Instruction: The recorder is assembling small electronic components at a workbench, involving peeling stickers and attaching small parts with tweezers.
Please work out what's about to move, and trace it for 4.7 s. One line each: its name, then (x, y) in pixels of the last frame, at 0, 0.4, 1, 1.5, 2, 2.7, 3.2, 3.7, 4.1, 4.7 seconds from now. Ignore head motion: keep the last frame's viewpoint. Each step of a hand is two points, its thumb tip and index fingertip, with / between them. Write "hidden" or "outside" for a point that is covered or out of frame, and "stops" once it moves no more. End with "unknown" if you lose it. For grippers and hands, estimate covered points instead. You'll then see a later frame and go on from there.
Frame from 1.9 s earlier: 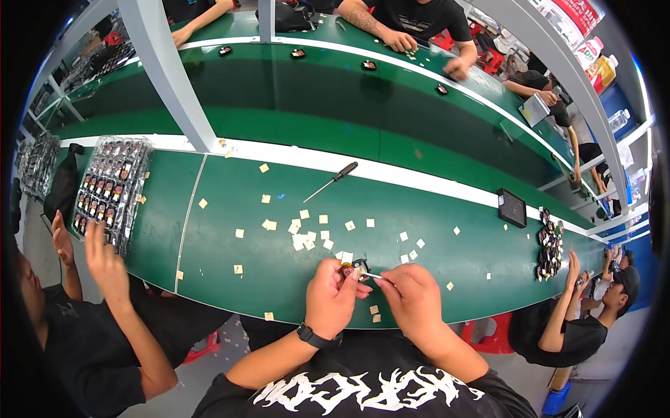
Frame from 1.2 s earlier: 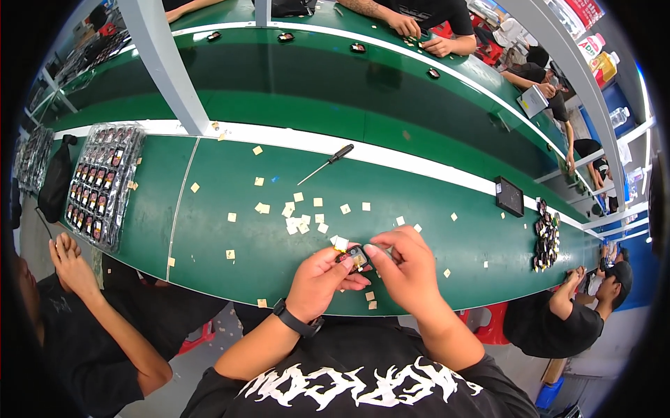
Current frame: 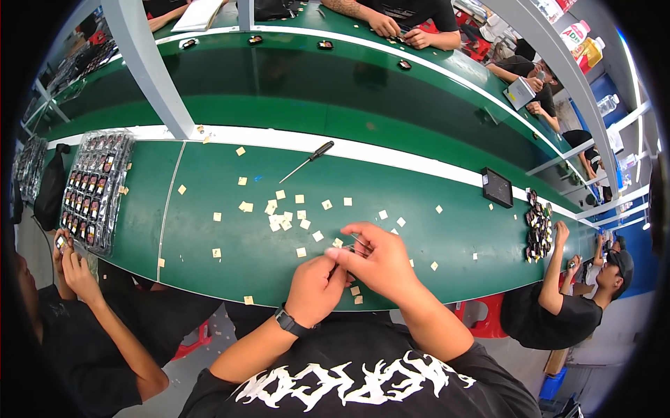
metal tweezers: (360, 242) (359, 249) (375, 259) (370, 258) (368, 246) (380, 271) (392, 296) (425, 316) hidden hidden
small black electronic module with battery: (338, 263) (345, 259) (341, 257) (340, 256) (347, 254) (361, 245) (443, 252) (473, 269) (327, 244) (174, 222)
small black electronic module with battery: hidden hidden hidden hidden hidden hidden hidden hidden (542, 255) (526, 254)
pale yellow square sticker backing: hidden hidden hidden hidden (359, 239) (434, 266) (382, 300) (416, 321) (501, 255) (474, 274)
left hand: (343, 264)/(347, 254) (345, 266)/(349, 252) (341, 263)/(344, 256) (340, 265)/(348, 251) (335, 265)/(346, 251) (329, 254)/(330, 239) (363, 267)/(363, 242) (401, 296)/(411, 261) (267, 240)/(265, 233) (160, 216)/(153, 215)
right hand: (342, 252)/(348, 236) (346, 257)/(350, 245) (356, 268)/(357, 260) (351, 264)/(349, 258) (340, 258)/(356, 255) (446, 266)/(439, 262) (391, 295)/(393, 256) (407, 309)/(421, 276) (497, 259)/(504, 250) (519, 263)/(523, 261)

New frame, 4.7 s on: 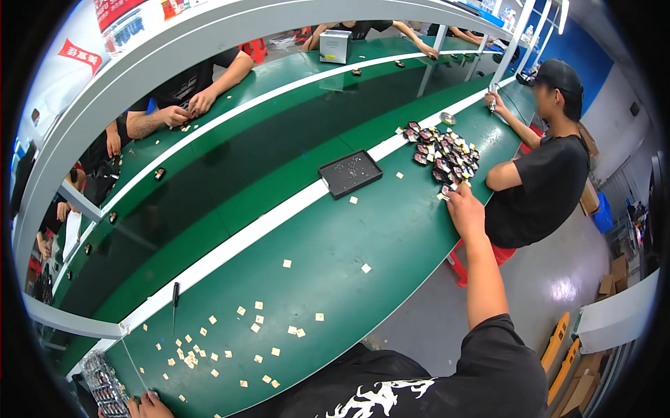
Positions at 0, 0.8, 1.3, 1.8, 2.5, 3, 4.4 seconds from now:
metal tweezers: hidden (332, 356) (295, 346) (272, 358) (275, 351) (266, 343) (264, 339)
small black electronic module with battery: (446, 192) (303, 337) (241, 367) (238, 367) (237, 367) (238, 367) (229, 370)
pale yellow square sticker backing: (368, 292) (323, 363) hidden hidden hidden hidden hidden
left hand: (150, 391)/(149, 392) (276, 359)/(271, 330) (267, 369)/(256, 349) (260, 366)/(253, 352) (255, 365)/(252, 352) (260, 363)/(256, 353) (252, 370)/(246, 355)
right hand: (449, 204)/(452, 197) (337, 343)/(324, 340) (288, 357)/(293, 348) (277, 360)/(276, 354) (277, 362)/(279, 356) (267, 360)/(271, 358) (255, 356)/(261, 355)

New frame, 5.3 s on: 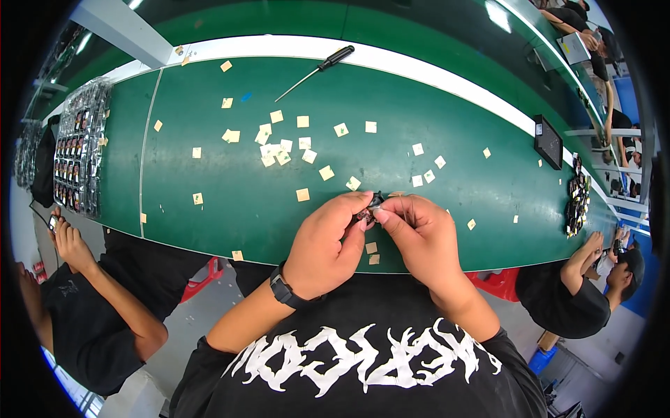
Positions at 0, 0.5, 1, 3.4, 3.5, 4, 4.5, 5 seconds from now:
metal tweezers: (413, 198) (412, 194) hidden (469, 298) (469, 299) (465, 241) (437, 249) (432, 240)
small black electronic module with battery: (368, 211) (368, 216) (374, 222) hidden hidden (157, 173) hidden hidden
small black electronic module with battery: hidden hidden hidden (495, 243) (463, 244) (402, 211) (396, 213) (402, 228)
pale yellow square sticker backing: (396, 195) (406, 173) hidden (479, 286) (464, 294) (458, 235) hidden hidden
left hand: (357, 224)/(367, 198) (357, 228)/(370, 202) (344, 219)/(341, 194) (419, 219)/(425, 213) (426, 219)/(433, 216) (407, 219)/(407, 187) (397, 217)/(403, 192) (391, 222)/(389, 210)
right hand: (380, 214)/(380, 214) (373, 213)/(390, 213) (379, 202)/(385, 209) (500, 263)/(509, 257) (482, 271)/(490, 264) (460, 253)/(462, 247) (423, 246)/(438, 259) (411, 241)/(406, 236)

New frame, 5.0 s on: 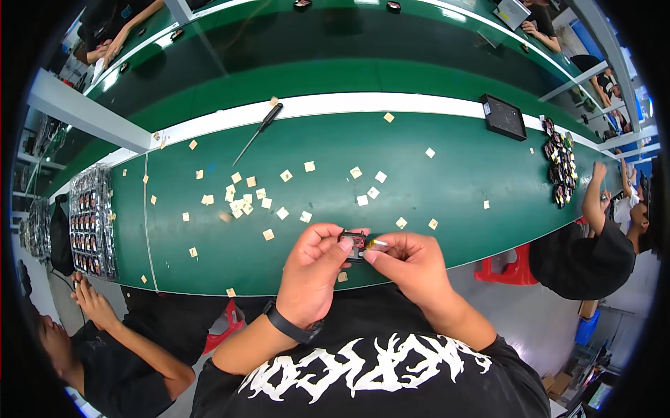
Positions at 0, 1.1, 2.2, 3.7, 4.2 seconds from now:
metal tweezers: (389, 249) (361, 257) (369, 243) (359, 251) hidden
small black electronic module with battery: (356, 245) (340, 241) (338, 243) stops
left hand: (342, 241)/(339, 232) (338, 249)/(336, 229) (334, 246)/(343, 223) (334, 251)/(337, 235) (332, 254)/(337, 232)
right hand: (367, 253)/(364, 250) (370, 269)/(377, 265) (365, 254)/(369, 247) (353, 257)/(354, 251) (345, 245)/(351, 247)

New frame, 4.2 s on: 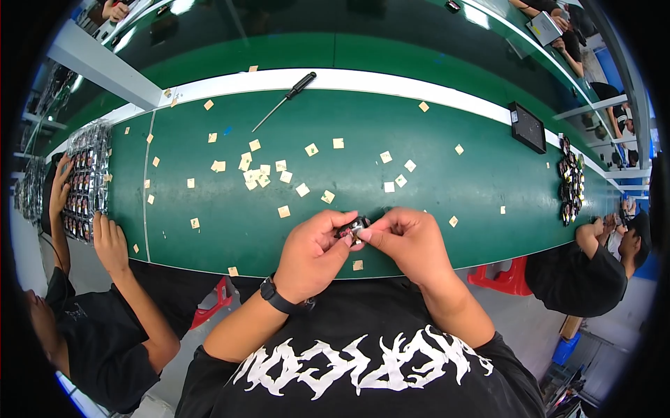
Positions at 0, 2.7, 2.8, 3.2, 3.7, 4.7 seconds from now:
small black electronic module with battery: (353, 229) (123, 198) (125, 192) hidden hidden hidden
small black electronic module with battery: hidden (552, 208) (552, 208) (552, 208) (549, 206) (494, 243)
left hand: (348, 240)/(357, 216) (120, 201)/(114, 196) (119, 194)/(114, 192) (132, 174)/(125, 177) (203, 208)/(194, 192) (486, 281)/(530, 203)

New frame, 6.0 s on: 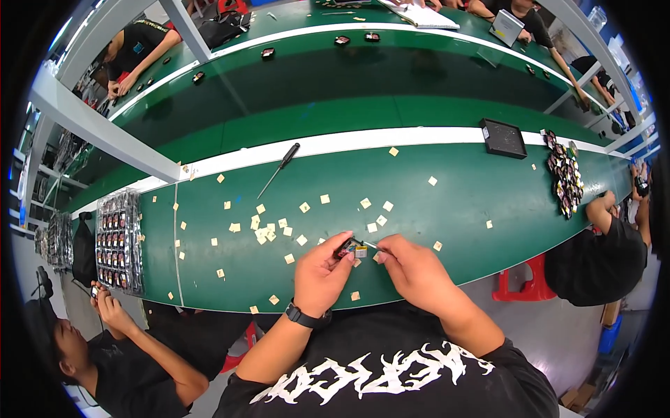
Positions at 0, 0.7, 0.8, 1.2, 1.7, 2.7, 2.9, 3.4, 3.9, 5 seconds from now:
metal tweezers: (374, 247) (388, 250) (401, 248) (400, 248) (364, 250) (358, 283) (357, 288) (366, 274) (367, 256) (389, 257)
small black electronic module with battery: (351, 249) (343, 244) (328, 258) (312, 222) (329, 245) (333, 260) (336, 263) (340, 274) stops
pale yellow square sticker backing: hidden hidden hidden hidden (333, 241) (366, 267) (340, 289) (352, 263) (357, 256) (381, 254)
left hand: (351, 258)/(349, 233) (335, 263)/(349, 248) (325, 278)/(340, 269) (287, 223)/(307, 211) (322, 257)/(325, 226) (328, 267)/(329, 245) (334, 270)/(335, 253) (342, 279)/(342, 267) (346, 285)/(348, 267) (340, 282)/(343, 269)
right hand: (383, 255)/(385, 250) (390, 256)/(395, 251) (400, 254)/(403, 250) (406, 255)/(407, 250) (378, 266)/(379, 256) (359, 287)/(361, 264) (357, 285)/(353, 266) (356, 280)/(355, 275) (354, 273)/(355, 273) (379, 264)/(393, 279)

